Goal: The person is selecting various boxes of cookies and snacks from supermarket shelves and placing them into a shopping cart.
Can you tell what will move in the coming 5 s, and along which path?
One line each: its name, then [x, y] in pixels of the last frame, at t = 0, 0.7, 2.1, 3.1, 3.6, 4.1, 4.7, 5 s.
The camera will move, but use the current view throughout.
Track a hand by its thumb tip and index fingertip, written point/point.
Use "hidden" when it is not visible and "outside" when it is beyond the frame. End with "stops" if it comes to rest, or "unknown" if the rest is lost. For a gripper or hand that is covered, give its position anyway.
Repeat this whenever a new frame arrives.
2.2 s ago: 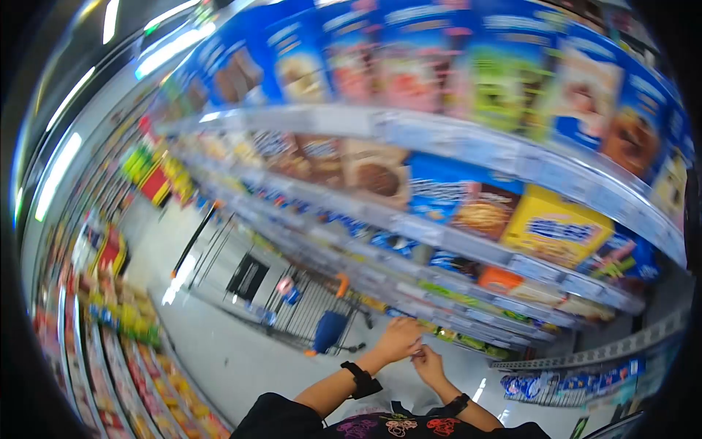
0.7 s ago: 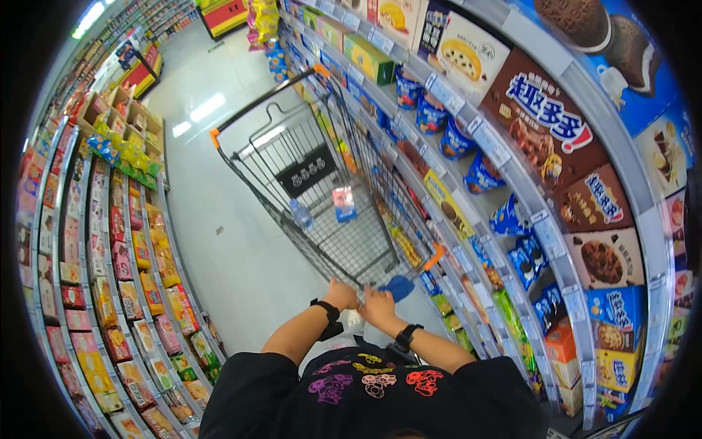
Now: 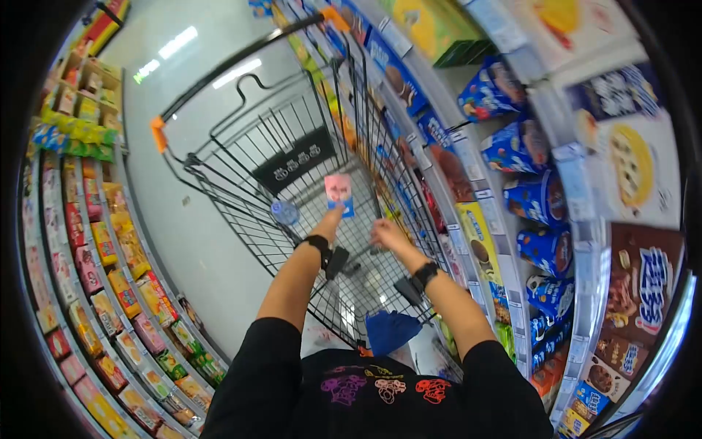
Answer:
blue and pink strawberry Oreo box: [339, 194] [338, 195] outside outside outside outside hidden hidden
left hand: [341, 204]/[342, 209] [339, 215]/[341, 220] outside outside outside outside unknown
right hand: [372, 226]/[370, 223] [347, 202]/[347, 208] outside outside outside outside unknown

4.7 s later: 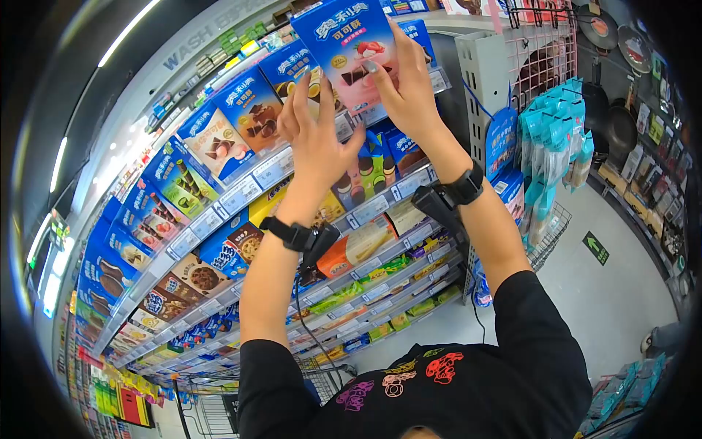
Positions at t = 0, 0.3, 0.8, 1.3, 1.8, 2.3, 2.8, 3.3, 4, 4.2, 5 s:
right hand: [372, 65]/[392, 21] [373, 60]/[395, 23] [372, 52]/[385, 30] [376, 48]/[390, 29] [372, 54]/[392, 32] [363, 64]/[388, 34] [383, 77]/[386, 33] [382, 80]/[386, 38] [379, 78]/[386, 37] stops

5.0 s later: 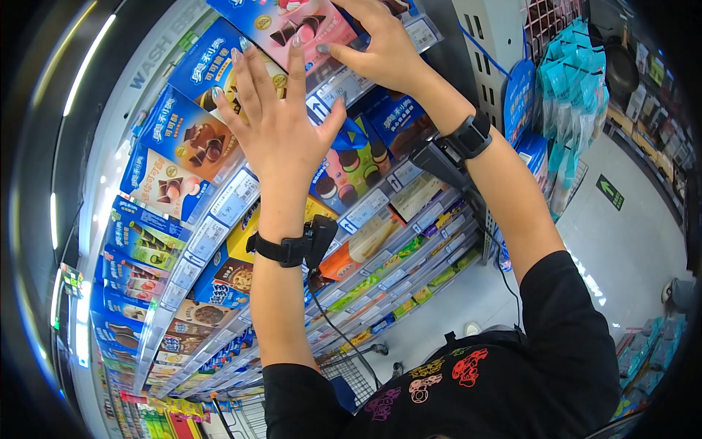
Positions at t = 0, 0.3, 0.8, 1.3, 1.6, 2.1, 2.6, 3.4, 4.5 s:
blue and pink strawberry Oreo box: [290, 22] [289, 20] [294, 24] [295, 29] [292, 30] [294, 33] [297, 32] hidden [335, 20]
right hand: [332, 46]/outside [333, 43]/outside [340, 31]/outside [339, 23]/outside [338, 33]/outside [342, 29]/outside [335, 30]/outside unknown

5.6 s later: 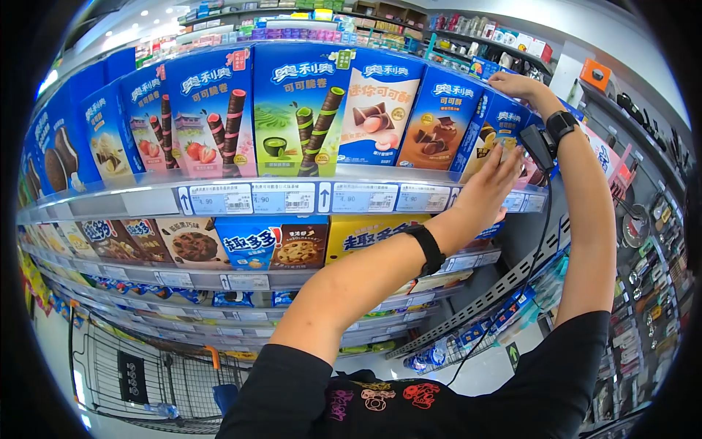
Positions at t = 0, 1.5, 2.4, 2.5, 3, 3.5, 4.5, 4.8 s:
right hand: [486, 83]/[486, 84] [492, 85]/[490, 81] [399, 75]/[367, 25] [396, 75]/[358, 23] [386, 94]/[356, 70] [392, 102]/[373, 85] [389, 61]/[395, 47] [385, 63]/[394, 53]

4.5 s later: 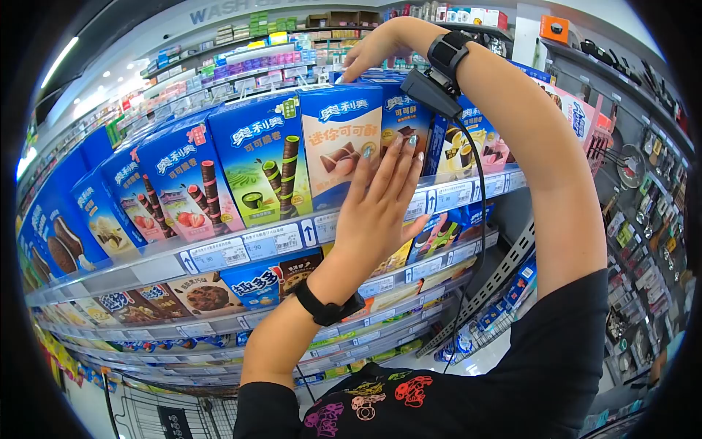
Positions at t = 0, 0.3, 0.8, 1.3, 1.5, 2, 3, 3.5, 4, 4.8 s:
right hand: [339, 86]/[343, 67] [335, 89]/[344, 73] [338, 95]/[338, 72] [339, 93]/[338, 78] [342, 90]/[342, 73] [345, 90]/[345, 72] [334, 83]/[346, 81] [328, 81]/[340, 79] [340, 69]/[351, 65] [384, 57]/[371, 43]

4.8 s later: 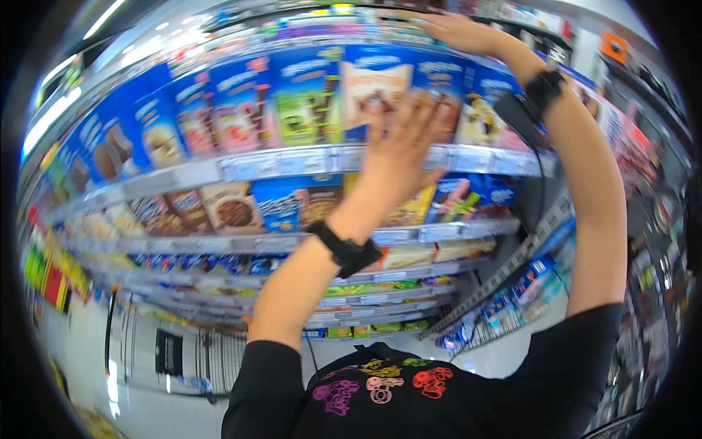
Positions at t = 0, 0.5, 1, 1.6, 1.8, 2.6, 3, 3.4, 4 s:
wire shopping cart with orange corners: [184, 356] [184, 356] [184, 356] [181, 366] [179, 366] [180, 382] [185, 394] [186, 406] [178, 415]
left hand: [441, 171]/[443, 111] [364, 323]/[343, 292] [267, 393]/[246, 378] [257, 417]/[254, 414] [255, 424]/[251, 424] outside outside outside outside
right hand: [425, 31]/[416, 19] [336, 122]/[326, 88] [233, 347]/[215, 334] [258, 392]/[255, 391] [256, 403]/[252, 401] [260, 432]/[255, 432] outside outside outside

